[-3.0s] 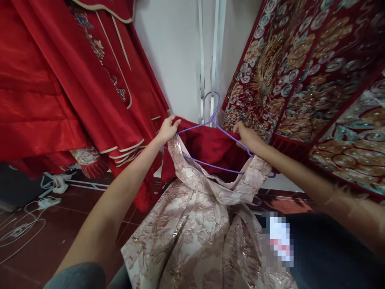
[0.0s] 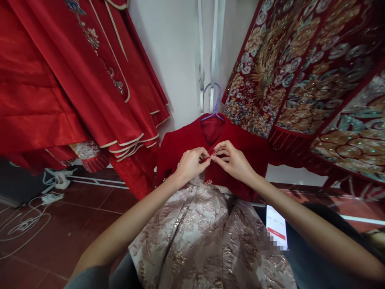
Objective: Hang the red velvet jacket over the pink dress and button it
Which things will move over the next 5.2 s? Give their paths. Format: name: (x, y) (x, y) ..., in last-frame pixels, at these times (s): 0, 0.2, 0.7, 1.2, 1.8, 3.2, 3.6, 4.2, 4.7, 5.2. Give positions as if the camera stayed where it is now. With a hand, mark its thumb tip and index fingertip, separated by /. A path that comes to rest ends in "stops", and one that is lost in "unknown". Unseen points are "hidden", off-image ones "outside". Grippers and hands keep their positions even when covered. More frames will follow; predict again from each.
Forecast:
red velvet jacket: (215, 149) (215, 149) (213, 146) (212, 152) (214, 157) stops
left hand: (210, 160)/(210, 159) (210, 158)/(210, 159) (213, 168)/(214, 155) (182, 191)/(185, 185) (221, 201)/(222, 192) (195, 173)/(194, 167) (196, 171)/(195, 167) (194, 181)/(191, 175) (204, 196)/(201, 191) (203, 192)/(199, 190)
right hand: (213, 158)/(215, 151) (213, 158)/(216, 150) (216, 157)/(218, 146) (229, 180)/(228, 171) (199, 181)/(200, 174) (203, 169)/(207, 169) (199, 169)/(202, 169) (206, 173)/(202, 172) (215, 193)/(212, 188) (210, 193)/(211, 191)

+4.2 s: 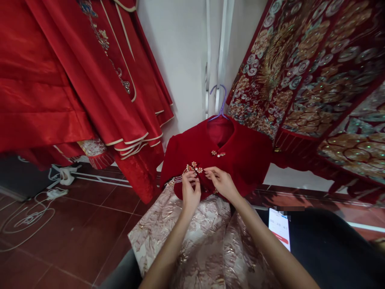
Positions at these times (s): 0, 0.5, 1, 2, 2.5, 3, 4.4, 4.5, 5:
left hand: (198, 181)/(195, 175) (207, 196)/(204, 191) (206, 193)/(202, 190) (206, 193)/(204, 189) (205, 194)/(204, 190) (197, 191)/(193, 187) (195, 170)/(195, 167) (196, 168)/(197, 166) (199, 165)/(202, 166)
right hand: (209, 173)/(206, 172) (218, 194)/(215, 189) (213, 194)/(214, 191) (207, 189)/(209, 187) (208, 189)/(209, 187) (217, 179)/(217, 179) (217, 197)/(216, 195) stops

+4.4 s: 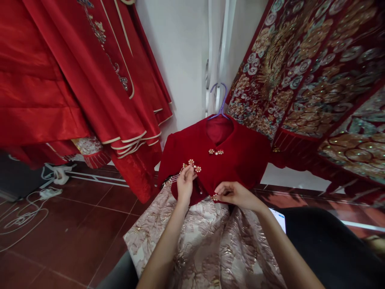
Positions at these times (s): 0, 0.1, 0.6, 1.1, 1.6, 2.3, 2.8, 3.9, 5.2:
red velvet jacket: (215, 161) (216, 160) (215, 160) (218, 159) (220, 163) (218, 140) (216, 140) (158, 180) (197, 214)
pink brocade dress: (208, 242) (208, 242) (208, 242) (208, 242) (208, 242) (208, 242) (208, 242) (208, 242) (219, 231)
left hand: (194, 169)/(194, 167) (195, 167)/(196, 165) (198, 164)/(201, 165) (217, 155)/(218, 152) (220, 155)/(221, 154) (179, 137)/(188, 124) (170, 135)/(173, 136) (154, 164)/(151, 168) (186, 132)/(186, 133)
right hand: (216, 197)/(215, 195) (217, 197)/(216, 195) (214, 198)/(214, 195) (228, 205)/(226, 201) (230, 191)/(227, 189) (237, 145)/(245, 147) (236, 138)/(246, 140) (235, 123)/(240, 130) (273, 137)/(267, 131)

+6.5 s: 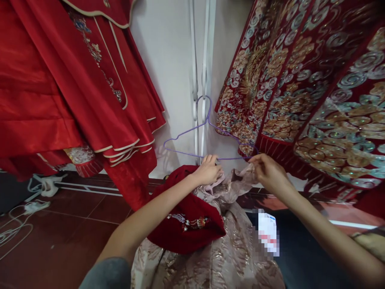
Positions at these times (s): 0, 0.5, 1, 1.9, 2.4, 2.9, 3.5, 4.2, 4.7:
red velvet jacket: (186, 215) (186, 215) (186, 215) (186, 215) (186, 215) (186, 215) (186, 215) (186, 215) (177, 210)
pink brocade dress: (217, 249) (214, 253) (214, 252) (212, 248) (211, 241) stops
left hand: (224, 172)/(220, 171) (217, 174)/(213, 173) (217, 174)/(213, 174) (219, 166)/(219, 168) (161, 152)/(162, 152) (161, 155)/(162, 156) (158, 157)/(159, 159) (177, 145)/(178, 145) (207, 214)/(200, 213)
right hand: (256, 165)/(251, 162) (280, 170)/(277, 169) (279, 165)/(277, 163) (232, 139)/(232, 137) (244, 137)/(242, 138) (242, 138)/(240, 140) (242, 139)/(240, 139) (242, 140)/(241, 143) (238, 145)/(236, 135)

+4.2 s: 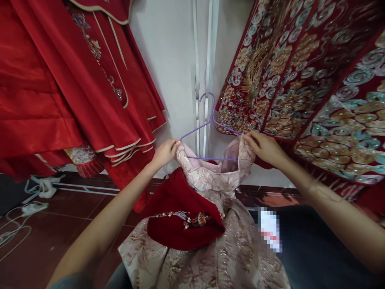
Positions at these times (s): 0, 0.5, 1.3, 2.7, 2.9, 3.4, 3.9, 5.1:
red velvet jacket: (184, 214) (183, 209) (146, 179) (208, 143) stops
pink brocade dress: (214, 239) (215, 239) (206, 228) stops
left hand: (179, 144)/(181, 144) (211, 213)/(204, 211) (166, 141)/(163, 144) (196, 127)/(196, 125) (188, 129)/(191, 124) (162, 134)/(168, 129) (166, 140)/(171, 136) (166, 141)/(166, 133)
right hand: (245, 138)/(244, 141) (241, 143)/(239, 133) (226, 126)/(228, 136) (235, 130)/(232, 123) (246, 131)/(242, 125) (255, 134)/(253, 133) (270, 145)/(263, 145) (249, 139)/(247, 135)

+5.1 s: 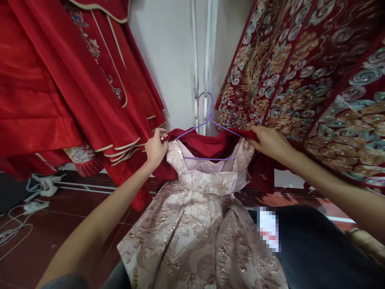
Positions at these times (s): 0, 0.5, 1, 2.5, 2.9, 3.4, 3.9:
red velvet jacket: (208, 146) (206, 146) (208, 148) (209, 151) (209, 157) stops
left hand: (165, 141)/(165, 133) (169, 147)/(167, 144) (190, 153)/(187, 151) (198, 168)/(199, 166) (197, 169)/(195, 162) (200, 169)/(202, 165) (205, 167)/(205, 165)
right hand: (249, 140)/(247, 136) (239, 160)/(242, 155) (229, 167)/(234, 164) (218, 167)/(218, 159) (205, 168)/(206, 161) (207, 164)/(203, 160) (209, 163)/(206, 160)

